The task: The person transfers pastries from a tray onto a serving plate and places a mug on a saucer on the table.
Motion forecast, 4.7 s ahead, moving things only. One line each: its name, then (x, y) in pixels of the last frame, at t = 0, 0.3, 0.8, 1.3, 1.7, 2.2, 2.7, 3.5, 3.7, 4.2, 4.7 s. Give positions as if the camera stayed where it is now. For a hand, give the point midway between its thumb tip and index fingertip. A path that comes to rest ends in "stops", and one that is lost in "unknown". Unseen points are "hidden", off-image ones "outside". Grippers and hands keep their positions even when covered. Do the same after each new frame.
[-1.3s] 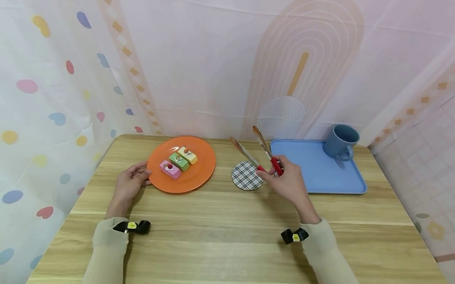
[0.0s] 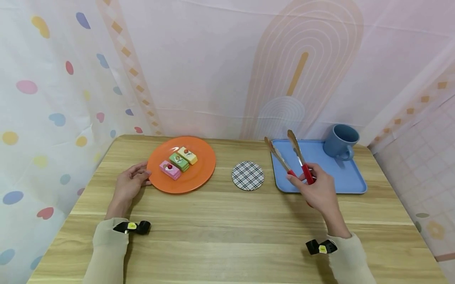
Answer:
metal tongs with red handles: (295, 166) (302, 169) (312, 176) (324, 180) (332, 186) (343, 193) (351, 198) (355, 203) stops
right hand: (284, 170) (291, 174) (301, 180) (314, 184) (322, 190) (334, 196) (341, 200) (345, 206) (345, 207) stops

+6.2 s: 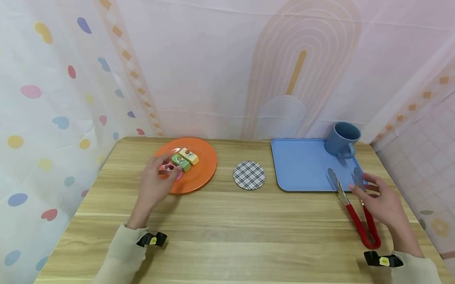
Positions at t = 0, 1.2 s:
left hand: (168, 160) (212, 176)
right hand: (345, 179) (344, 158)

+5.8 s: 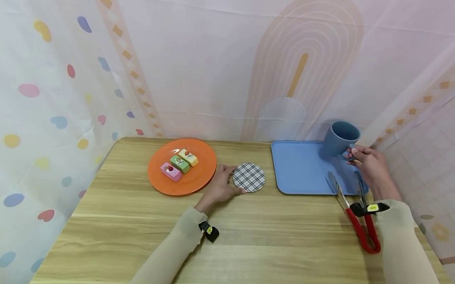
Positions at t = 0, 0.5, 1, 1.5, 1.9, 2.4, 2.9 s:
blue mug: (341, 139) (337, 140) (331, 142) (323, 143) (318, 146) (309, 149) (302, 150)
right hand: (337, 148) (335, 150) (329, 154) (322, 155) (316, 158) (308, 161) (302, 163)

